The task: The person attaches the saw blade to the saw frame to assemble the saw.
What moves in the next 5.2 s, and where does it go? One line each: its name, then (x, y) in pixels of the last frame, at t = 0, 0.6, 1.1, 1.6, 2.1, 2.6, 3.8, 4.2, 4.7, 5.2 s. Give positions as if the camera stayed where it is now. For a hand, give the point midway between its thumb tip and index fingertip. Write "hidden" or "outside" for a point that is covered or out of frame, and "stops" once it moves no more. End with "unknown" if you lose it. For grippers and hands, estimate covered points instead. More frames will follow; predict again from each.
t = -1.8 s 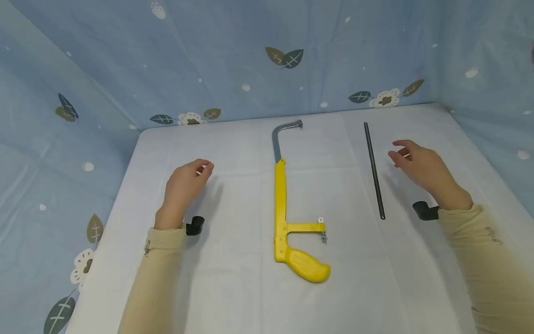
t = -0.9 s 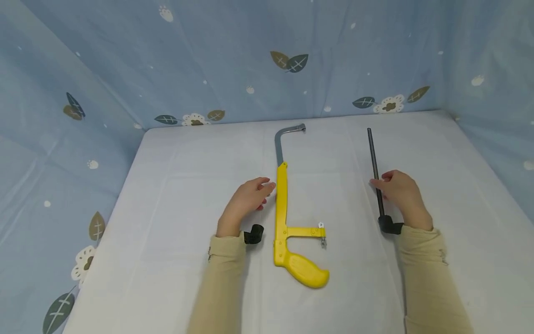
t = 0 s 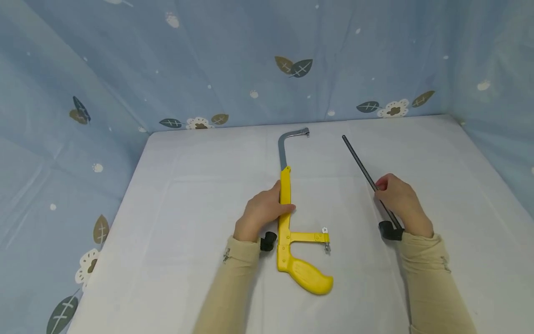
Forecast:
thin dark saw blade: (370, 180) (367, 179) (357, 166) (336, 171) (325, 179) stops
right hand: (379, 190) (376, 197) (360, 182) (338, 183) (328, 189) stops

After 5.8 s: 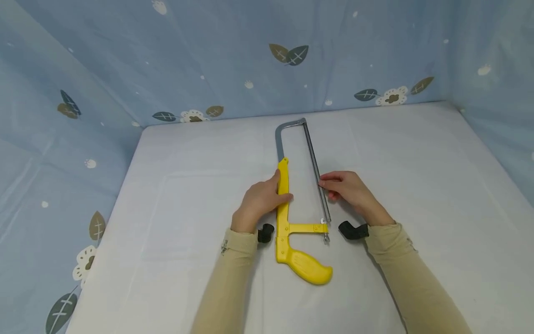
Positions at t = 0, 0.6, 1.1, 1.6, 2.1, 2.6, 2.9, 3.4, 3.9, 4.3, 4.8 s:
right hand: (319, 182) (316, 182) (316, 183) (324, 183) (322, 198) (331, 227) (330, 238) (328, 245) stops

